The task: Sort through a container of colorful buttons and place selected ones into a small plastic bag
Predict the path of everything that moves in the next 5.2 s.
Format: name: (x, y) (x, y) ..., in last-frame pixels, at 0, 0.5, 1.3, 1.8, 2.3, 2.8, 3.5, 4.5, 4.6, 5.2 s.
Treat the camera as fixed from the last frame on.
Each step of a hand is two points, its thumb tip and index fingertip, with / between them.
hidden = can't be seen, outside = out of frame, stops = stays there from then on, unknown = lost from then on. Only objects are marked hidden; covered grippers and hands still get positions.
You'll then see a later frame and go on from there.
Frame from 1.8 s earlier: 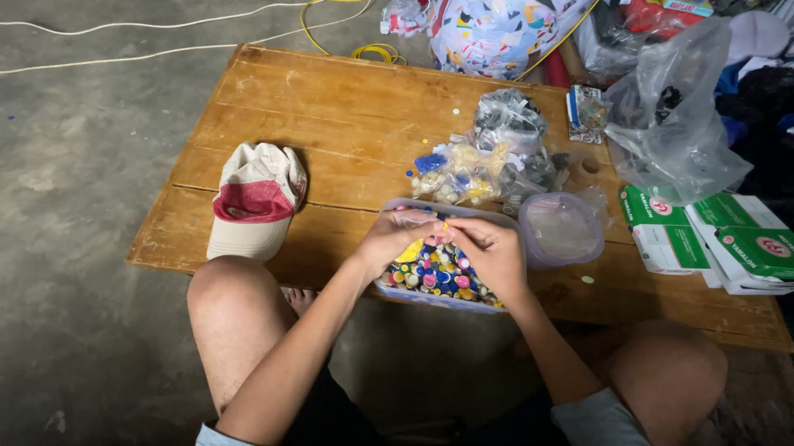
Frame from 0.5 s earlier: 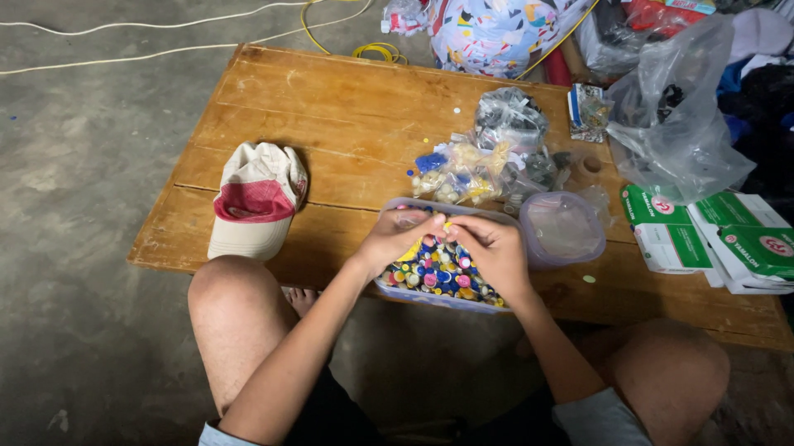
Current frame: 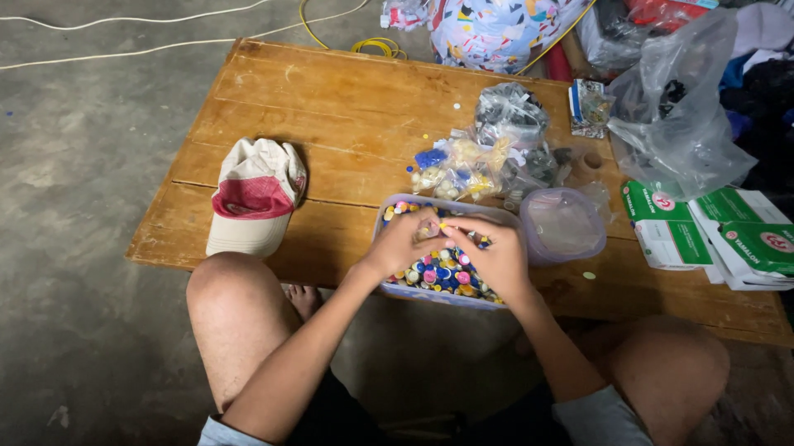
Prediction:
small clear plastic bag of yellow buttons: (427, 232) (430, 237) (419, 222) (419, 221) (418, 216) (428, 223) (424, 216) (426, 239) (430, 239) (423, 221)
left hand: (451, 246)/(438, 236) (449, 249)/(443, 234) (433, 226)/(415, 220) (434, 223)/(423, 224) (430, 216)/(425, 215) (438, 230)/(428, 223) (431, 224)/(424, 215) (432, 252)/(435, 247) (428, 249)/(431, 245) (443, 224)/(445, 216)
right hand: (449, 229)/(444, 217) (439, 242)/(434, 225) (449, 246)/(459, 220) (431, 247)/(432, 225) (443, 237)/(440, 223) (452, 237)/(441, 232) (431, 257)/(433, 237) (457, 247)/(454, 241) (458, 246)/(456, 238) (455, 232)/(453, 222)

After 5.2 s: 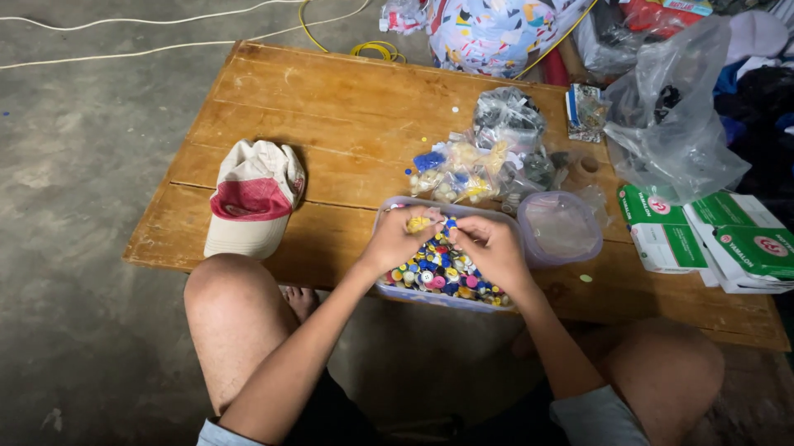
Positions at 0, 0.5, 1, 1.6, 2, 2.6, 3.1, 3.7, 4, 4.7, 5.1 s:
small clear plastic bag of yellow buttons: (421, 223) (409, 213) (416, 236) (420, 240) (420, 236) (420, 231) (418, 225) (423, 226) (429, 243) (427, 246) (417, 224)
handful of yellow buttons: hidden hidden hidden hidden hidden hidden hidden (443, 228) (463, 219) (469, 229) (463, 238)
left hand: (441, 225)/(443, 217) (425, 219)/(427, 209) (414, 245)/(420, 240) (418, 249)/(424, 242) (419, 246)/(426, 239) (439, 237)/(439, 230) (435, 231)/(437, 224) (439, 235)/(437, 226) (429, 250)/(435, 245) (424, 256)/(435, 250) (427, 232)/(431, 223)
right hand: (453, 234)/(450, 223) (454, 229)/(449, 221) (447, 248)/(440, 239) (435, 255)/(429, 250) (429, 249)/(428, 243) (438, 236)/(440, 230) (449, 233)/(445, 226) (444, 231)/(440, 225) (464, 219)/(461, 213) (472, 220)/(465, 221) (462, 236)/(448, 223)

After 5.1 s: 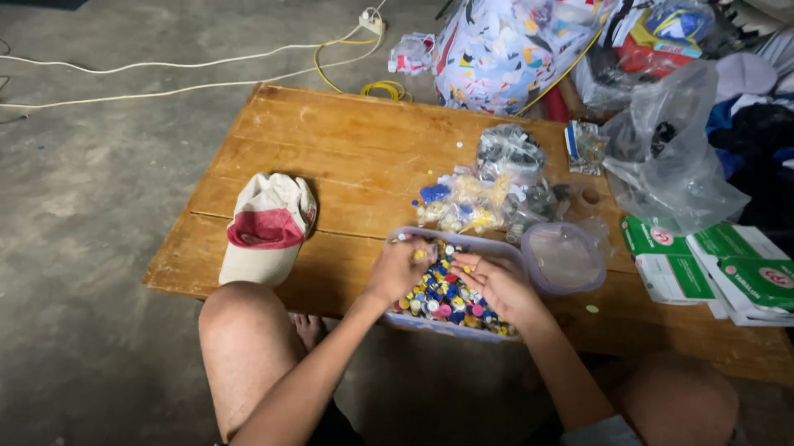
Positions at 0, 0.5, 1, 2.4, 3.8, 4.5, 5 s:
small clear plastic bag of yellow buttons: (423, 254) (419, 244) (413, 240) (420, 249) (422, 260) (435, 271) (437, 266)
handful of yellow buttons: (468, 268) (454, 261) hidden (482, 261) hidden (464, 270) (462, 271)
left hand: (432, 261)/(437, 253) (437, 247)/(440, 240) (425, 239)/(427, 233) (442, 250)/(438, 247) (435, 264)/(441, 258) (443, 279)/(452, 272) (451, 270)/(460, 262)
right hand: (467, 265)/(453, 253) (457, 264)/(443, 246) (466, 256)/(457, 253) (487, 250)/(479, 254) (446, 267)/(443, 264) (480, 247)/(452, 250) (475, 246)/(447, 250)

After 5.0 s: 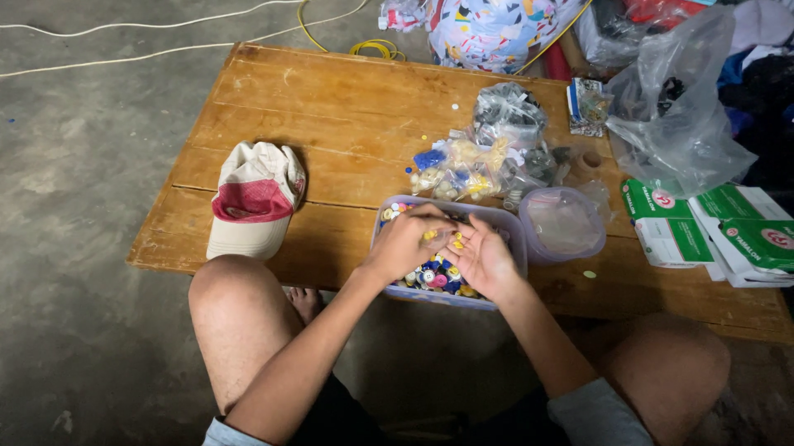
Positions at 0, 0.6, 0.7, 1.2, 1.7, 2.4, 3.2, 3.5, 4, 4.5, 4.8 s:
small clear plastic bag of yellow buttons: (432, 235) (438, 240) (439, 241) (444, 245) (451, 248) (448, 240) (447, 239) (447, 243) (446, 235) (445, 234) hidden
handful of yellow buttons: (458, 240) (460, 245) (462, 246) (466, 241) (471, 238) (472, 231) (475, 231) (477, 231) (483, 225) (485, 224) (476, 230)
left hand: (446, 240)/(456, 231) (445, 242)/(459, 238) (450, 241)/(463, 238) (452, 243)/(460, 246) (449, 250)/(465, 246) (455, 245)/(470, 238) (462, 239)/(479, 233) (466, 239)/(477, 237) (464, 225)/(476, 224) (466, 227)/(479, 223) (459, 240)/(470, 240)
right hand: (472, 214)/(443, 218) (474, 216)/(444, 220) (475, 216)/(447, 222) (476, 212)/(446, 215) (478, 212)/(449, 216) (487, 205)/(449, 202) (492, 206)/(454, 197) (493, 208)/(459, 193) (513, 203)/(476, 183) (514, 203)/(477, 183) (496, 205)/(453, 195)

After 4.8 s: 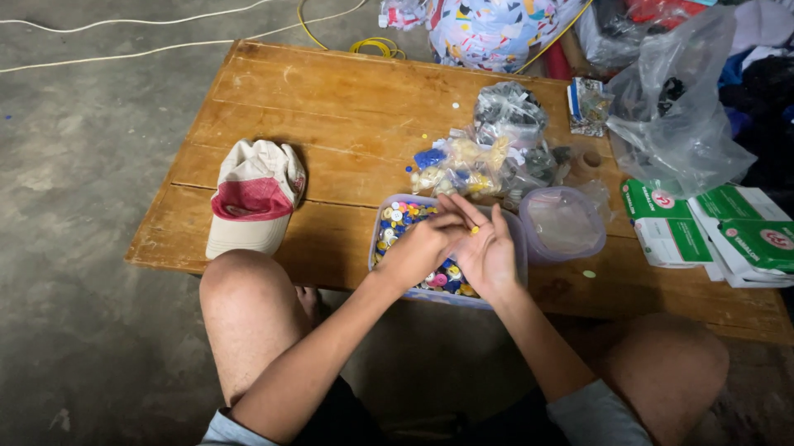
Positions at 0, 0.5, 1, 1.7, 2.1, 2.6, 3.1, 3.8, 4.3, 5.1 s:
small clear plastic bag of yellow buttons: hidden hidden hidden (445, 235) (445, 233) (432, 220) (433, 223) (432, 226) (429, 224) (427, 219)
handful of yellow buttons: (475, 229) (469, 232) (471, 227) hidden hidden (453, 215) (454, 215) (453, 218) (450, 218) (461, 213)
left hand: (458, 239)/(470, 239) (452, 242)/(464, 241) (460, 242)/(463, 236) (462, 235)/(466, 231) (460, 245)/(461, 233) (453, 227)/(452, 210) (457, 230)/(456, 213) (452, 230)/(456, 220) (448, 224)/(452, 215) (455, 217)/(447, 214)
right hand: (496, 204)/(452, 193) (495, 205)/(445, 198) (517, 197)/(449, 190) (500, 205)/(445, 200) (493, 205)/(442, 203) (469, 220)/(462, 214) (457, 217)/(453, 206) (453, 222)/(450, 215) (450, 221)/(448, 215) (462, 215)/(463, 206)

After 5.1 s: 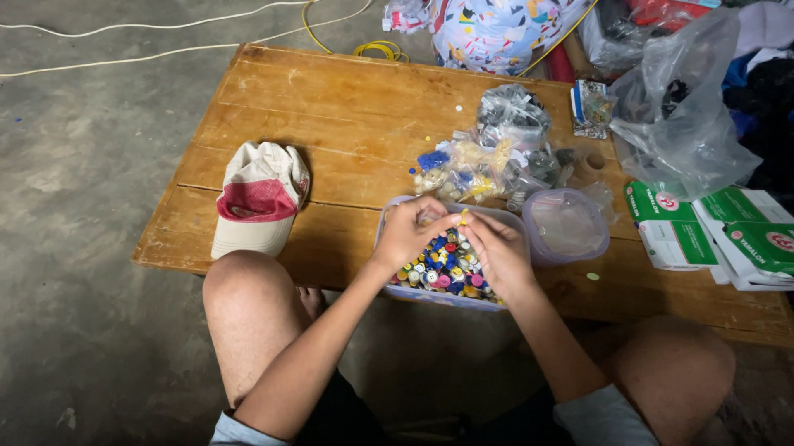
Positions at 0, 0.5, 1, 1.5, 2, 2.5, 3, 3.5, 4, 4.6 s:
small clear plastic bag of yellow buttons: (431, 219) (439, 228) (440, 233) (434, 251) (454, 225) (430, 198) (429, 196) (420, 213) (432, 228) (416, 202)
left hand: (459, 218)/(451, 214) (462, 243)/(439, 242) (459, 237)/(445, 242) (441, 211)/(442, 243) (462, 219)/(463, 213) (442, 211)/(426, 198) (450, 211)/(433, 200) (427, 230)/(425, 210) (441, 238)/(435, 231) (429, 206)/(432, 213)
right hand: (466, 216)/(466, 207) (449, 236)/(440, 231) (449, 236)/(440, 237) (448, 243)/(443, 246) (480, 218)/(474, 210) (437, 274)/(456, 244) (451, 256)/(449, 237) (442, 264)/(437, 257) (444, 256)/(441, 251) (460, 235)/(458, 209)

